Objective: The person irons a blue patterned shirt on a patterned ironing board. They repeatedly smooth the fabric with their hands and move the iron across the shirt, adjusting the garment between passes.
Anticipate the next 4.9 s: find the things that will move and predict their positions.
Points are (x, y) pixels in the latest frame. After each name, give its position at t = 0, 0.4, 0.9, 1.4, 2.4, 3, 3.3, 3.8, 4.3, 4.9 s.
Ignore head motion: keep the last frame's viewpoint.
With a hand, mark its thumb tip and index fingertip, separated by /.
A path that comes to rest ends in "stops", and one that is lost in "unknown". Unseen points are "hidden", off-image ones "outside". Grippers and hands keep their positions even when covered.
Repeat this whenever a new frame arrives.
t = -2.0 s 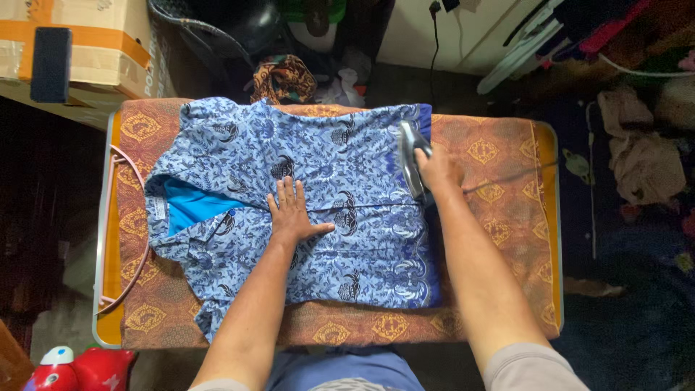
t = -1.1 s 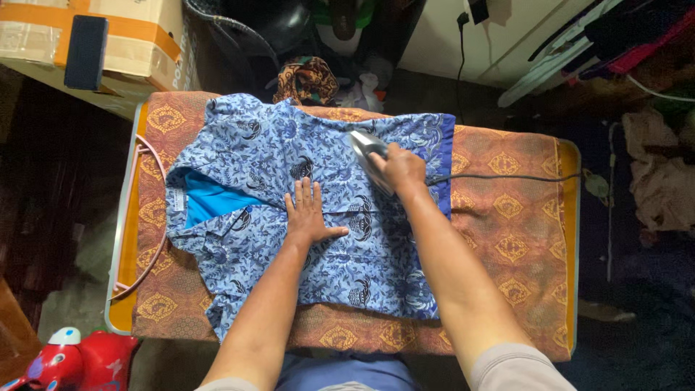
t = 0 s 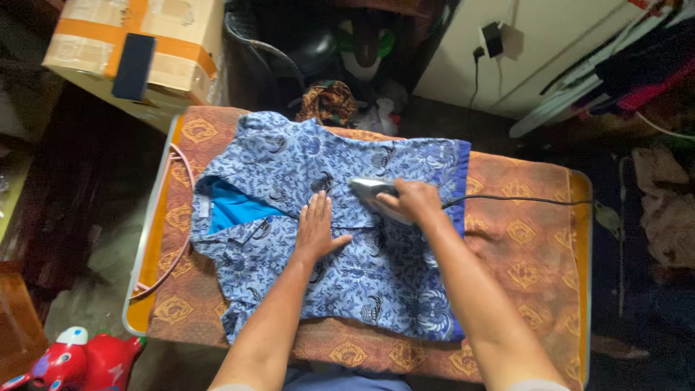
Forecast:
silver and black clothes iron: (380, 198) (349, 198) (346, 198) (349, 198) (341, 204) (342, 205) (317, 197) (282, 185) (276, 175) (268, 161)
left hand: (352, 238)/(326, 196) (289, 200)/(270, 188) (249, 169)/(247, 183) (239, 180)/(238, 185) (292, 194)/(294, 195) (279, 198)/(278, 201) (271, 197)/(268, 198) (223, 166)/(211, 157) (230, 164)/(221, 160) (230, 168)/(223, 162)
right hand: (378, 197)/(392, 187) (346, 202)/(364, 193) (347, 203)/(365, 193) (351, 201)/(369, 192) (341, 208)/(361, 200) (342, 208)/(363, 202) (316, 201)/(338, 194) (281, 190)/(302, 182) (272, 183)/(290, 174) (261, 171)/(281, 164)

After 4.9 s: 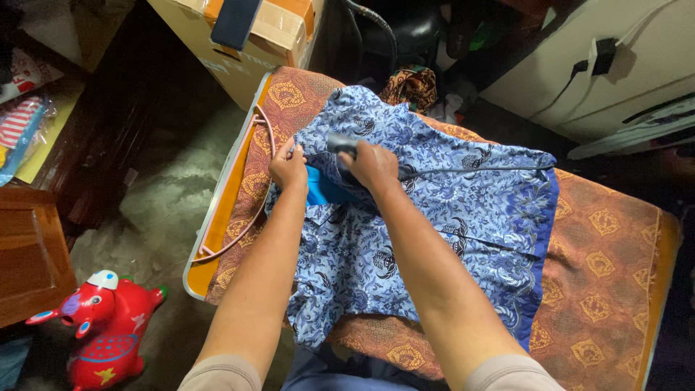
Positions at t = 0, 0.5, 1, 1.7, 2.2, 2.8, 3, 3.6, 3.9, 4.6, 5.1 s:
silver and black clothes iron: (349, 149) (363, 164) (401, 172) (410, 159) (406, 161) (446, 200) (457, 187) (448, 163) (476, 184) (495, 213) (502, 222)
left hand: (300, 147)/(293, 139) (313, 155)/(289, 139) (349, 176)/(321, 150) (358, 204)/(315, 152) (359, 206)/(316, 152) (359, 205)/(315, 152) (360, 203)/(315, 152) (423, 232)/(394, 184) (422, 237)/(395, 183) (415, 223)/(396, 193) (538, 166)/(524, 156)
right hand: (341, 159)/(360, 155) (357, 171)/(374, 167) (399, 173)/(418, 172) (409, 153)/(425, 161) (404, 155)/(421, 160) (448, 208)/(462, 195) (458, 195)/(475, 186) (444, 160)/(464, 164) (477, 189)/(496, 182) (497, 224)/(516, 217) (494, 227)/(512, 222)

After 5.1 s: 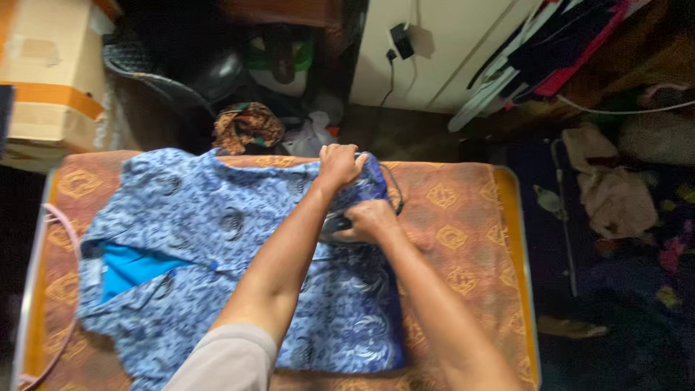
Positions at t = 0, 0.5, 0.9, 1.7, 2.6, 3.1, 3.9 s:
silver and black clothes iron: (343, 227) (346, 231) (370, 202) (376, 198) (330, 230) (329, 221) (333, 280)
left hand: (367, 158)/(355, 151) (370, 166)/(375, 162) (341, 147)/(346, 141) (327, 249)/(298, 220) (338, 315)/(318, 271) (361, 371)/(362, 321) (283, 384)/(273, 332)
right hand: (334, 236)/(355, 222) (332, 237)/(354, 229) (362, 199)/(379, 194) (373, 194)/(392, 189) (329, 239)/(347, 221) (332, 231)/(348, 217) (335, 294)/(352, 275)

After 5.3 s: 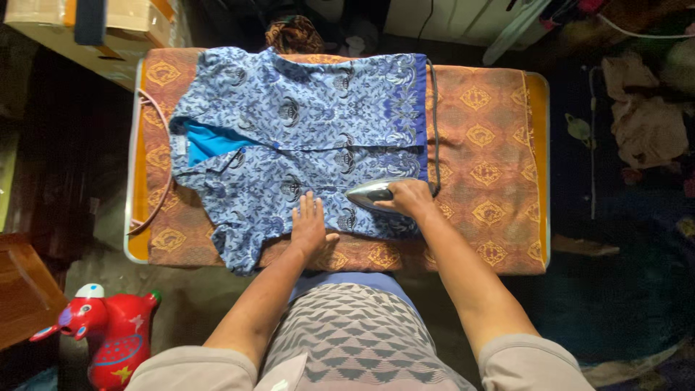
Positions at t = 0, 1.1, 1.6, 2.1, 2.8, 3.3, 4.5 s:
silver and black clothes iron: (377, 197) (298, 194) (258, 200) (235, 195) (215, 206) (225, 220) (255, 227)
blue patterned shirt: (301, 151) (301, 151) (287, 155) (297, 153) (287, 159) (286, 164) (299, 168)
left hand: (337, 237)/(316, 198) (270, 256)/(268, 230) (243, 248)/(234, 235) (239, 241)/(235, 246) (244, 254)/(238, 252) (223, 259)/(236, 265) (248, 276)/(250, 284)
right hand: (375, 204)/(392, 195) (298, 199)/(316, 187) (255, 208)/(273, 192) (230, 200)/(249, 187) (217, 213)/(228, 195) (227, 228)/(245, 212) (256, 234)/(274, 219)

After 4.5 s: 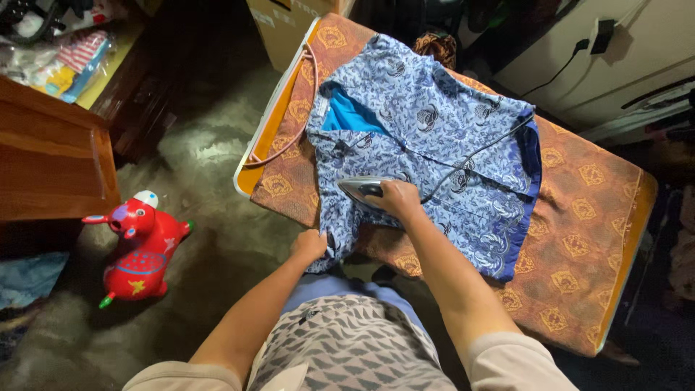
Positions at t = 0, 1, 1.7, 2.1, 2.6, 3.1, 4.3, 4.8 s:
silver and black clothes iron: (367, 192) (441, 192) (477, 185) (498, 189) (515, 200) (548, 224) (642, 220) (625, 232)
left hand: (325, 231)/(319, 239) (368, 217)/(359, 183) (387, 216)/(377, 175) (387, 221)/(374, 173) (386, 220)/(375, 171) (397, 218)/(392, 172) (468, 250)/(480, 219) (497, 252)/(514, 225)
right hand: (367, 198)/(385, 192) (421, 194)/(435, 195) (449, 183)/(463, 191) (464, 195)/(476, 196) (481, 207)/(493, 206) (501, 226)/(513, 224) (610, 231)/(598, 232) (590, 245)/(578, 237)

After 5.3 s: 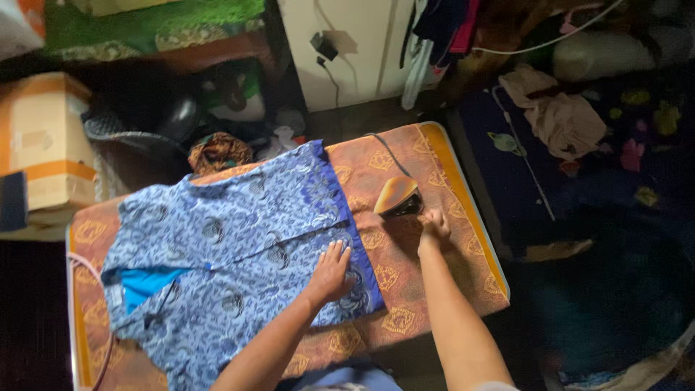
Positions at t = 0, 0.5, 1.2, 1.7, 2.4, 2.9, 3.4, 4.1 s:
blue patterned shirt: (240, 261) (240, 261) (239, 242) (240, 235) (231, 243) (221, 253) (224, 248) (207, 263)
left hand: (351, 281)/(346, 247) (284, 311)/(272, 282) (193, 367)/(188, 358) (229, 364)/(226, 374) (180, 307)/(192, 304) (201, 332)/(209, 331) (206, 323)/(212, 322) outside
right hand: (436, 210)/(430, 210) (327, 283)/(330, 281) (218, 361)/(233, 343) (232, 373)/(246, 351) (223, 360)/(224, 356) (242, 328)/(240, 326) (241, 341)/(251, 320) (246, 331)/(248, 331)

